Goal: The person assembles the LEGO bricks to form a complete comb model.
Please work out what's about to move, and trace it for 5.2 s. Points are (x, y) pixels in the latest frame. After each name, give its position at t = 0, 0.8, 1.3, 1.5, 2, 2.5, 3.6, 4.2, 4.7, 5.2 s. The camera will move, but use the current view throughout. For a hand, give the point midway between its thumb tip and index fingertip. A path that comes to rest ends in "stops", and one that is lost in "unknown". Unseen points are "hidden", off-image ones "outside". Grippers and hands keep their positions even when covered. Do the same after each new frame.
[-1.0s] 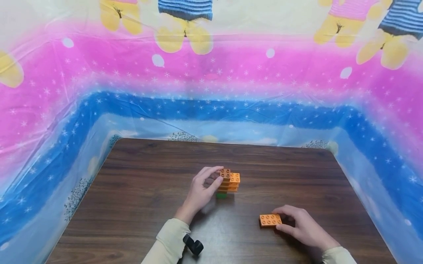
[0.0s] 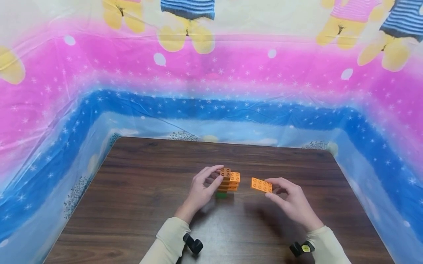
flat orange 2x4 LEGO plate: (262, 186) (242, 172) (236, 171) (234, 171) stops
right hand: (258, 185) (240, 172) (235, 170) (233, 170) (230, 170) stops

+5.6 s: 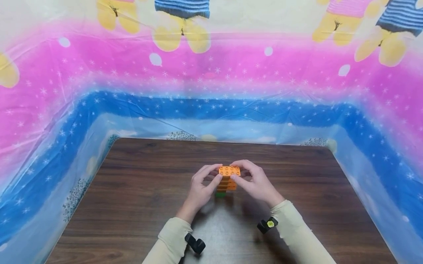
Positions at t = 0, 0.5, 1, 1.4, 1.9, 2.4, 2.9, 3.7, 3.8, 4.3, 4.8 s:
flat orange 2x4 LEGO plate: (229, 171) (229, 171) (229, 171) (229, 171) (230, 171) (229, 171) (229, 163) (226, 161) (226, 162) stops
left hand: (217, 169) (217, 169) (217, 169) (216, 169) (216, 174) (216, 178) (215, 174) stops
right hand: (226, 170) (225, 170) (226, 170) (225, 171) (227, 176) (229, 178) (230, 172) stops

